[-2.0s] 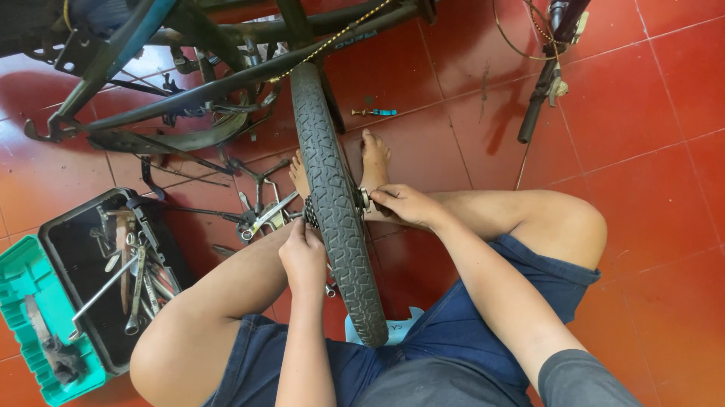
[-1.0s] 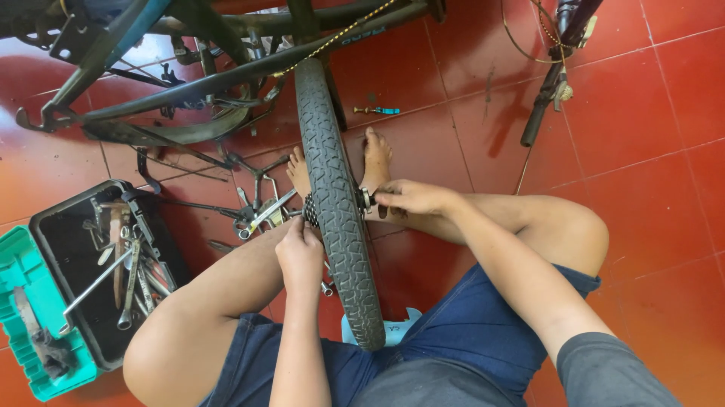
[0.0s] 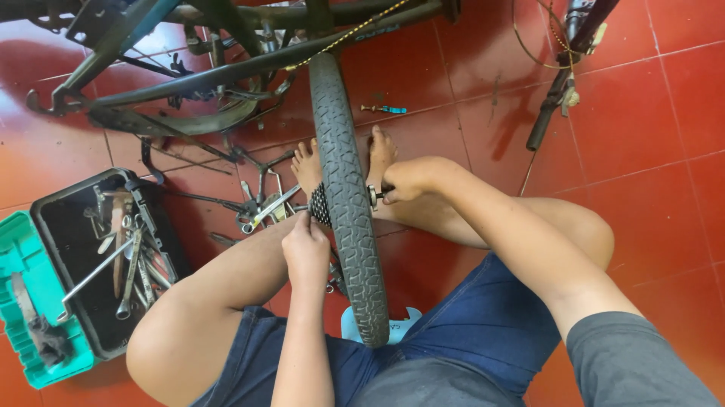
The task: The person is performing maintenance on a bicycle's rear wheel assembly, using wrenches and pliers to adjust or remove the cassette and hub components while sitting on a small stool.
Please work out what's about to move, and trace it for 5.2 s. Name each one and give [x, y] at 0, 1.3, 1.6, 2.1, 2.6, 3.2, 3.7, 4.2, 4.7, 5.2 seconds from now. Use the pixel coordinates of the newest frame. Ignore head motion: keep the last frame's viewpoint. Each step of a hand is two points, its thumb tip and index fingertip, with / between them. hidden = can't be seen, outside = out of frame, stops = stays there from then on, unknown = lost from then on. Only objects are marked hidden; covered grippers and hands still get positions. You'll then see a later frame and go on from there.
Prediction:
flat open-end wrench: [309, 217] [306, 208] [301, 209] [228, 235] [236, 242] [270, 241] [265, 246] [273, 243] stops
left hand: [313, 222]/[315, 213] [306, 214]/[316, 211] [311, 212]/[314, 204] [231, 244]/[235, 234] [241, 249]/[243, 243] [272, 245]/[276, 239] [212, 255]/[208, 257] [217, 246]/[219, 253] [275, 245]/[275, 242] [277, 245]/[273, 245]
right hand: [384, 204]/[401, 197] [345, 356]/[330, 327] [318, 303]/[319, 287] [331, 308]/[308, 281] [282, 265]/[284, 258] [275, 242]/[278, 226] [282, 241]/[283, 221] [286, 238]/[295, 227] [287, 237]/[291, 220] [284, 240]/[287, 231]

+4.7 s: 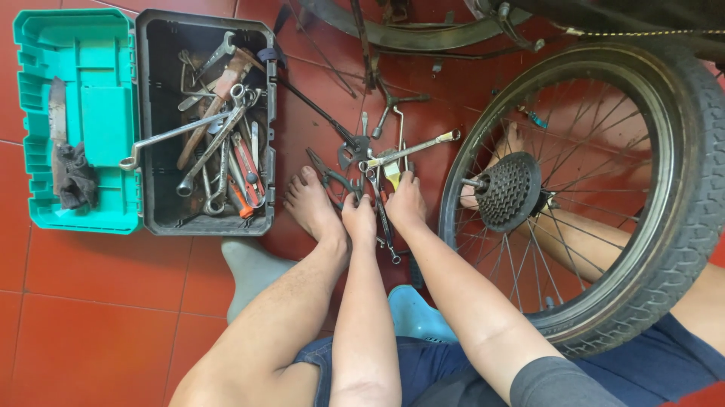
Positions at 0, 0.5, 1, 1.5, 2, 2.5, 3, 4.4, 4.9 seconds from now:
bicycle rear wheel with cassette: [575, 198] [575, 198] [575, 198] [575, 198] [575, 198] [575, 198] [575, 198] [566, 208] [561, 205]
dark-handled pliers: [330, 175] [330, 175] [330, 175] [330, 175] [335, 176] [357, 178] outside [662, 300] [662, 297]
flat open-end wrench: [359, 190] [355, 192] [347, 198] [344, 203] [338, 201] [318, 162] [520, 275] [477, 196] [476, 195]
left hand: [368, 195]/[365, 192] [362, 195]/[353, 192] [357, 195]/[349, 193] [352, 199]/[344, 199] [342, 197]/[337, 195] [330, 169]/[325, 165] [534, 265]/[546, 253] [477, 213]/[467, 192] [480, 208]/[468, 189]
right hand: [392, 195]/[403, 180] [385, 196]/[388, 188] [366, 207]/[363, 189] [366, 204]/[366, 199] [351, 199]/[349, 193] [356, 189]/[359, 178] [589, 382]/[563, 355] [597, 289]/[583, 305] [592, 282]/[581, 303]

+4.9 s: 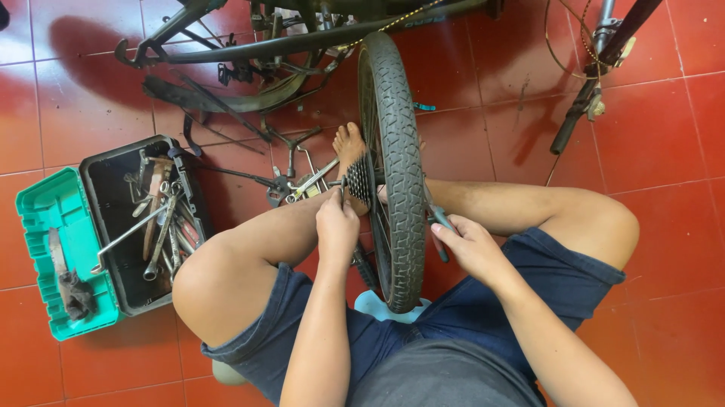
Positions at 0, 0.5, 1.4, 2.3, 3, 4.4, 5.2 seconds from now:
bicycle rear wheel with cassette: [392, 175] [390, 177] [383, 176] [379, 176] [379, 175] [374, 176] [372, 177]
dark-handled pliers: [437, 217] [435, 215] [426, 198] [419, 200] [427, 203] [433, 203] [445, 180]
right hand: [431, 226]/[437, 247] [430, 228]/[439, 249] [427, 209]/[433, 223] [422, 224]/[419, 220] [437, 229]/[430, 227] [448, 224]/[438, 213] [479, 177]/[448, 178]

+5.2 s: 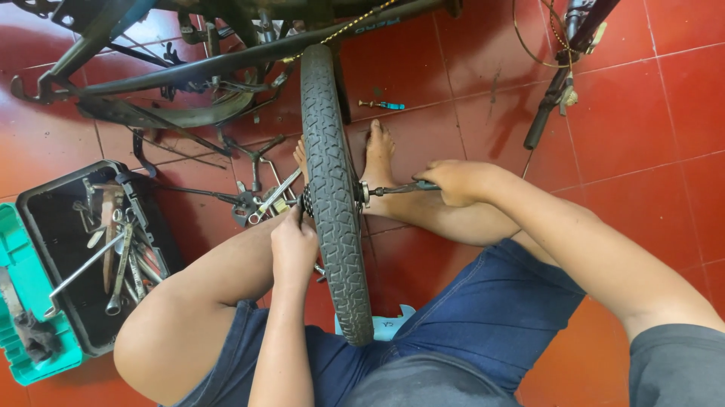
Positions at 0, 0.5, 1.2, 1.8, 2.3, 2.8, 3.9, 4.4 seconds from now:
right hand: [449, 185]/[419, 185] [444, 183]/[414, 184] [436, 192]/[417, 198] [440, 195]/[413, 191] [438, 176]/[424, 175] [452, 210]/[420, 205] [440, 202]/[419, 210] [434, 192]/[421, 203]

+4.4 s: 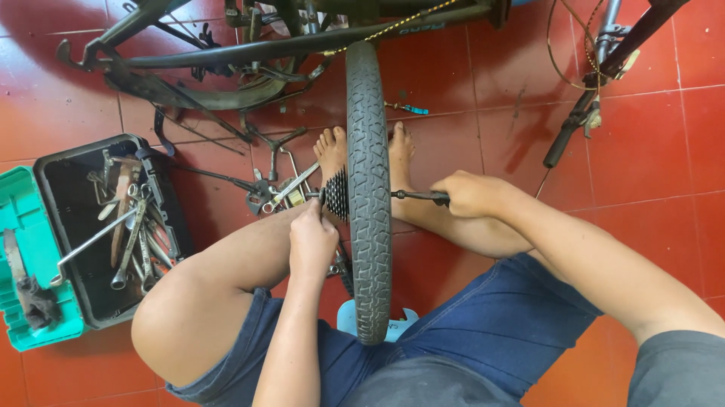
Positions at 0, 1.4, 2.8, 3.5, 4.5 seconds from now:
dark-handled pliers: [432, 197] [437, 196] [420, 188] [419, 192] [458, 200]
right hand: [456, 200]/[441, 210] [463, 197]/[429, 202] [400, 184]/[408, 204] [397, 181]/[397, 203] [458, 213]/[461, 212]

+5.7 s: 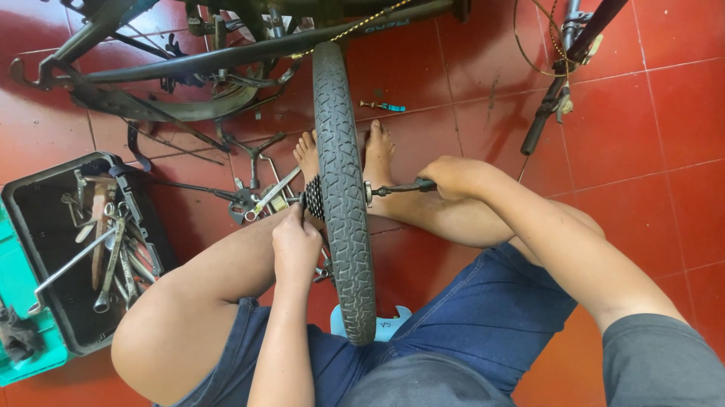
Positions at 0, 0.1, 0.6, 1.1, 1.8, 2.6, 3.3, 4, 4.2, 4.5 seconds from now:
dark-handled pliers: [417, 187] [418, 187] [417, 189] [412, 190] [415, 196] [402, 205] [394, 203] [396, 196] [396, 193] [400, 186]
right hand: [442, 186]/[428, 193] [443, 185]/[427, 193] [446, 189]/[431, 198] [434, 193]/[423, 201] [425, 211]/[421, 208] [417, 221]/[414, 226] [400, 222]/[396, 215] [405, 209]/[398, 192] [405, 202]/[399, 184] [403, 181]/[401, 172]

